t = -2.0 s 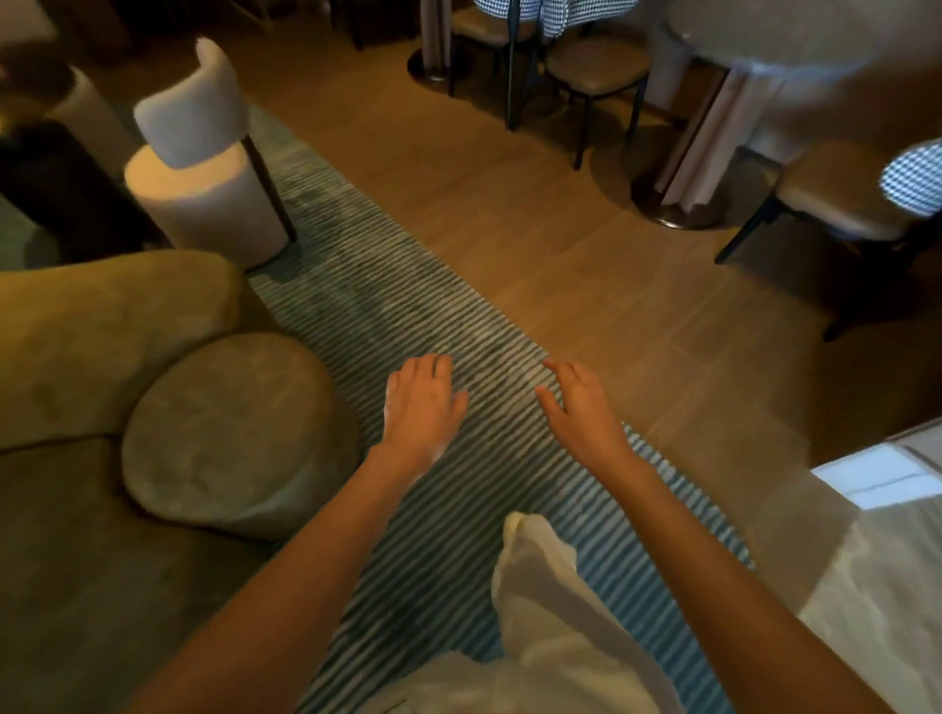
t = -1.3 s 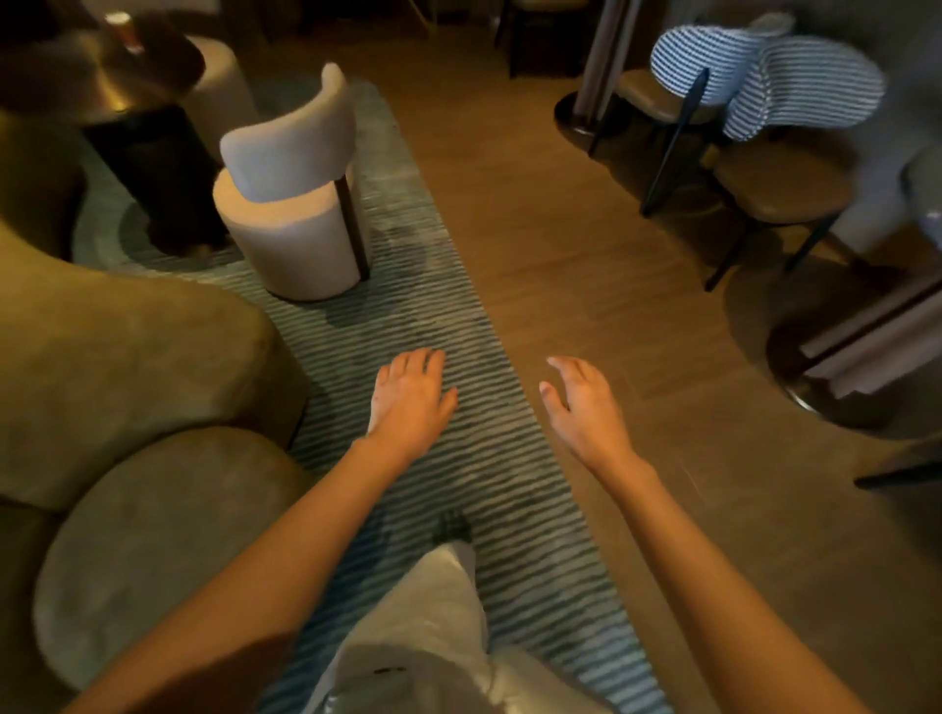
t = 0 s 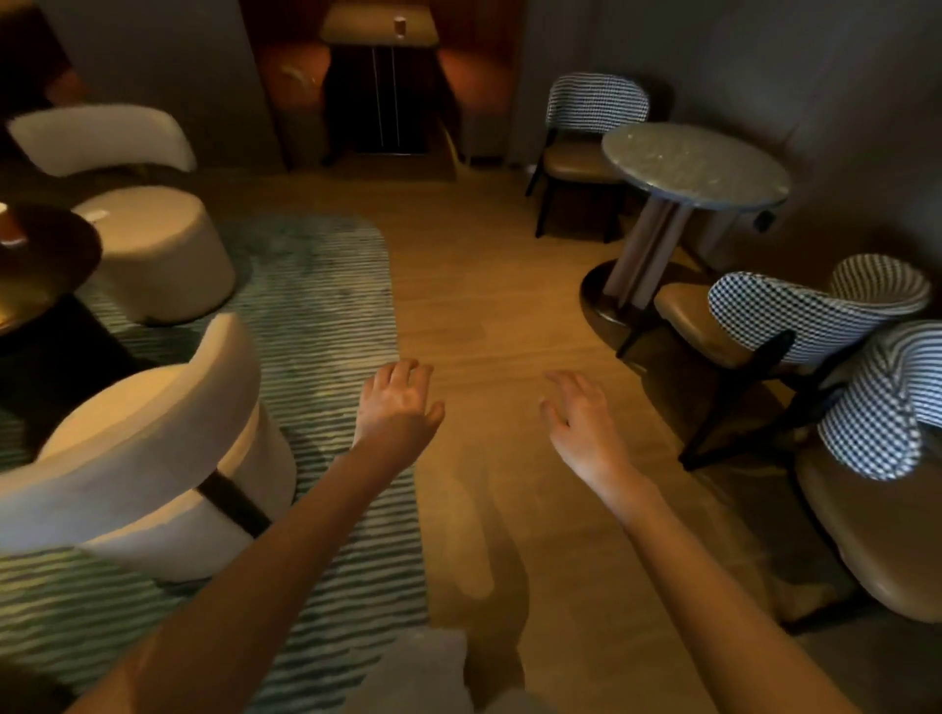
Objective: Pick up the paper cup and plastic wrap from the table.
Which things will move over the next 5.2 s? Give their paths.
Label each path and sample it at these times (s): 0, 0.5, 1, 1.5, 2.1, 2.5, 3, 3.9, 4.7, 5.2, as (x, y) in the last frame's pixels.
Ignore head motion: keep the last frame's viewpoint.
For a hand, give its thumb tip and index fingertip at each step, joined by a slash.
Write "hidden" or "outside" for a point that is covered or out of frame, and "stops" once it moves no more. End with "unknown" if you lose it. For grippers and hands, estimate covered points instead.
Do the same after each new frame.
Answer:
red paper cup: (400, 26) (400, 26) (400, 26) (400, 26) (400, 26) (400, 26) (400, 26) (400, 26) (390, 20) outside
left hand: (440, 401)/(425, 364) (489, 242)/(476, 228) (464, 168)/(453, 161) (436, 117)/(427, 113) (423, 68)/(413, 66) (404, 47)/(394, 43) (406, 36)/(399, 33) (386, 15)/(380, 14) (371, 24)/(366, 24) (328, 16)/(320, 17)
right hand: (544, 398)/(547, 372) (547, 232)/(550, 221) (511, 155)/(511, 151) (476, 109)/(476, 108) (451, 63)/(450, 63) (426, 44)/(426, 44) (430, 32)/(430, 32) (405, 14)/(409, 10) (387, 23)/(390, 20) (338, 2)/outside

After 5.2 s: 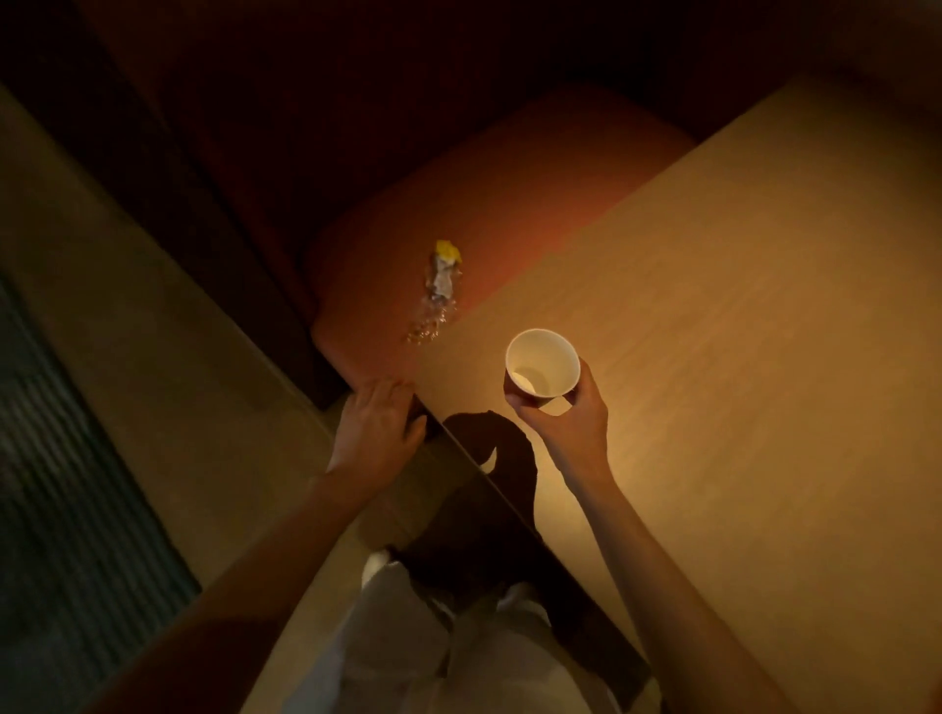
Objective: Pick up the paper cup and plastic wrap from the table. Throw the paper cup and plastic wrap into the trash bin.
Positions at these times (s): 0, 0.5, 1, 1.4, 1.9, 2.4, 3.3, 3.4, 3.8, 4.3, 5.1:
red paper cup: (542, 369) (484, 262) (491, 221) (496, 223) (482, 215) (379, 239) outside outside outside hidden hidden
clear and yellow plastic wrap: (439, 291) (439, 291) (439, 291) (448, 302) (431, 282) (329, 312) outside outside outside hidden hidden
left hand: (422, 414)/(411, 382) (407, 290)/(404, 266) (447, 271)/(429, 256) (441, 269)/(432, 259) (436, 252)/(426, 245) (325, 280)/(305, 269) outside outside unknown
right hand: (507, 399)/(554, 351) (453, 275)/(491, 246) (467, 231)/(497, 212) (474, 237)/(500, 216) (460, 228)/(485, 206) (358, 268)/(378, 225) outside outside outside unknown

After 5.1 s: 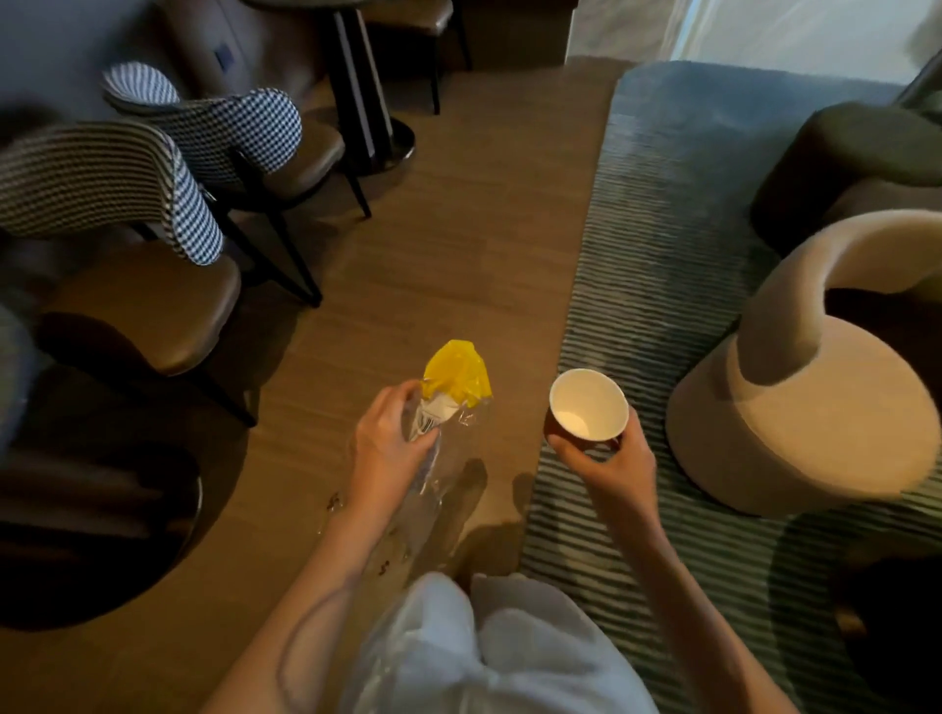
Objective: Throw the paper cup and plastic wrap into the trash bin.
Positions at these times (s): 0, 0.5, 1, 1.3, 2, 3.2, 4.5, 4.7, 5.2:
red paper cup: (586, 411) (546, 215) (601, 111) (623, 43) outside outside outside outside outside
clear and yellow plastic wrap: (430, 439) (422, 239) (488, 121) (524, 60) outside outside outside outside outside
left hand: (434, 427)/(419, 384) (425, 186)/(414, 161) (500, 62)/(502, 35) outside outside outside outside outside outside
right hand: (548, 441)/(593, 394) (515, 190)/(541, 159) (569, 73)/(597, 52) (599, 3)/outside outside outside outside outside outside

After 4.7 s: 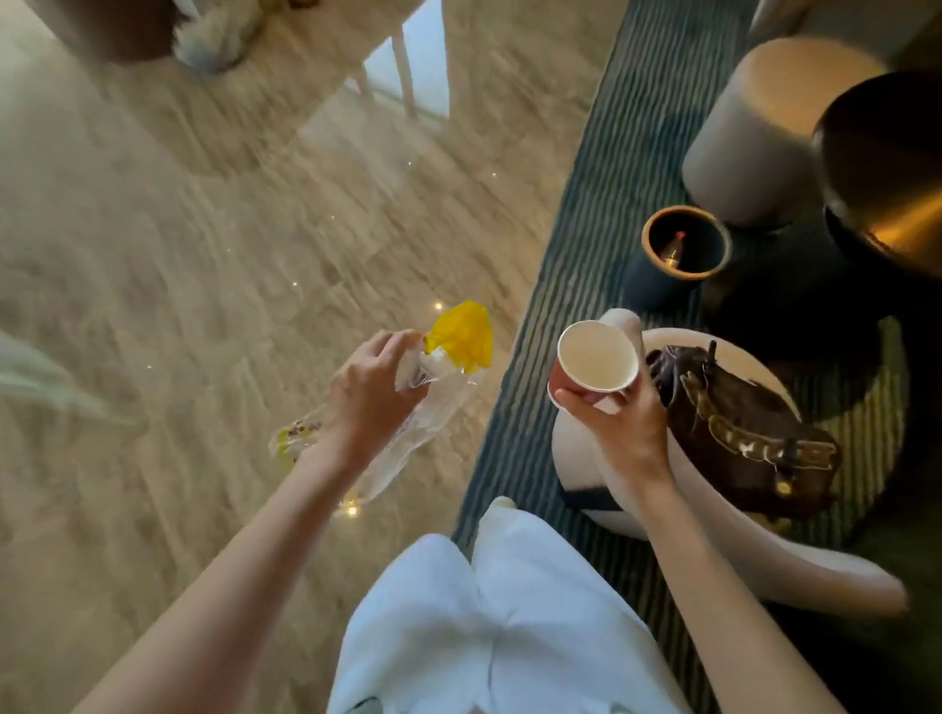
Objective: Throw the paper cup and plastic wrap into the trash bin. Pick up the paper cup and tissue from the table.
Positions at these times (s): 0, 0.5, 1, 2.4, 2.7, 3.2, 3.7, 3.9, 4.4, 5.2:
red paper cup: (593, 364) (623, 206) (711, 160) (684, 258) (685, 267) (679, 266) (679, 266) (679, 266) hidden hidden
clear and yellow plastic wrap: (409, 402) (459, 203) (587, 120) (684, 238) (670, 242) (670, 242) (670, 242) (670, 242) hidden hidden
left hand: (423, 389)/(420, 347) (484, 145)/(492, 116) (630, 65)/(646, 51) (708, 207)/(730, 206) (701, 190)/(715, 192) (736, 143)/(757, 146) (664, 127)/(683, 142) (603, 161)/(623, 180) (448, 289)/(463, 319) outside
right hand: (560, 396)/(600, 351) (587, 176)/(627, 150) (693, 96)/(736, 80) (699, 198)/(709, 221) (695, 216)/(715, 242) (731, 154)/(744, 172) (616, 154)/(621, 178) (534, 179)/(535, 203) (371, 271)/(360, 300) outside

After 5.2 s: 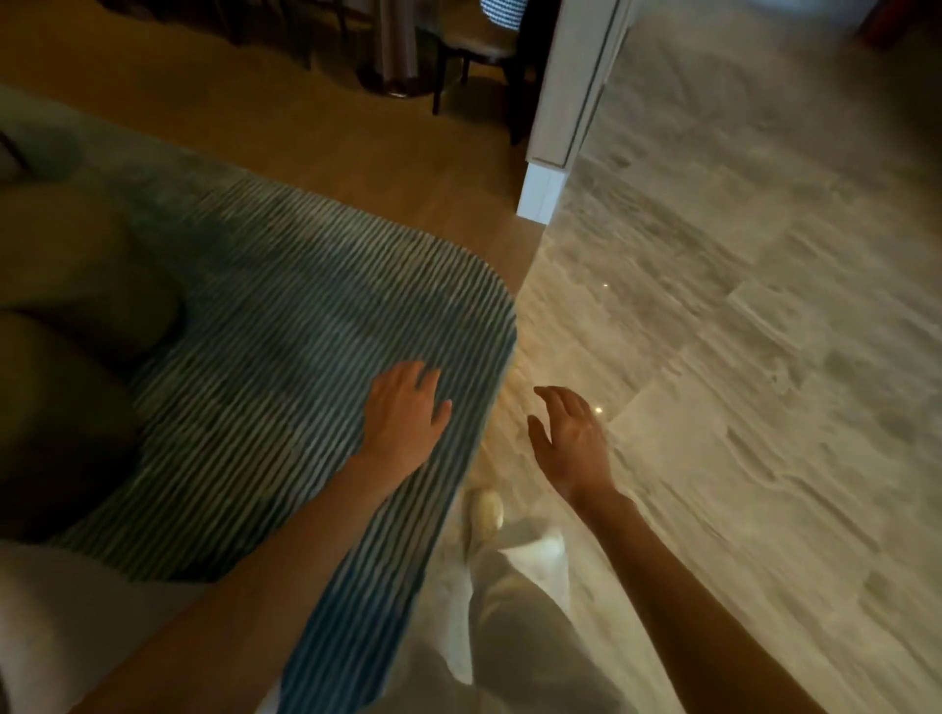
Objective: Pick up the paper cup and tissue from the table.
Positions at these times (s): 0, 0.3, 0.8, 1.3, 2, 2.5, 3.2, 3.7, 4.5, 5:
left hand: (447, 398)/(431, 368) (403, 249)/(382, 232) (281, 85)/(262, 78) outside outside outside outside outside outside outside
right hand: (531, 416)/(539, 386) (481, 236)/(483, 217) (348, 77)/(346, 65) outside outside outside outside outside outside outside

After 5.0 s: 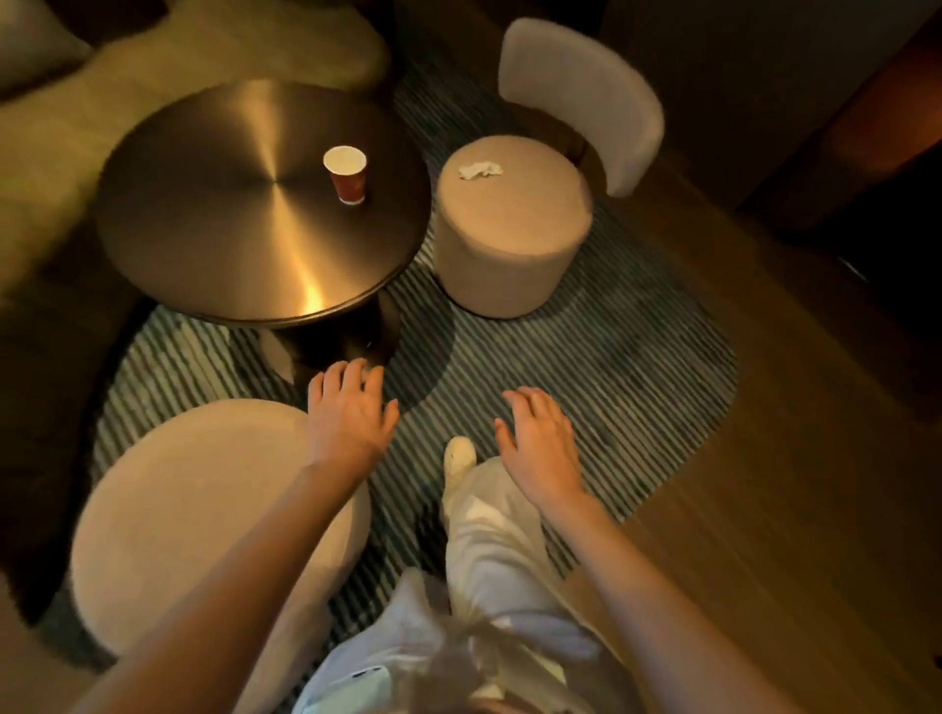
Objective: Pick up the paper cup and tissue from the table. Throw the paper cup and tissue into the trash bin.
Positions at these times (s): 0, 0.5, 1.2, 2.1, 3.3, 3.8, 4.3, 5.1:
red paper cup: (347, 174) (347, 174) (355, 177) (461, 66) (532, 147) (534, 119) (532, 88) (511, 344)
crumpled white tissue: (480, 171) (480, 171) (480, 171) (480, 171) (497, 172) (494, 139) (489, 123) (558, 507)
left hand: (395, 401)/(374, 370) (304, 263)/(279, 250) (291, 189)/(273, 185) (401, 95)/(389, 90) (490, 176)/(486, 170) (488, 148)/(485, 139) (496, 132)/(482, 122) (586, 504)/(562, 518)
right hand: (499, 416)/(509, 384) (384, 230)/(378, 214) (358, 203)/(370, 178) (442, 99)/(465, 71) (520, 169)/(534, 149) (522, 144)/(536, 122) (529, 113)/(526, 96) (537, 367)/(491, 347)

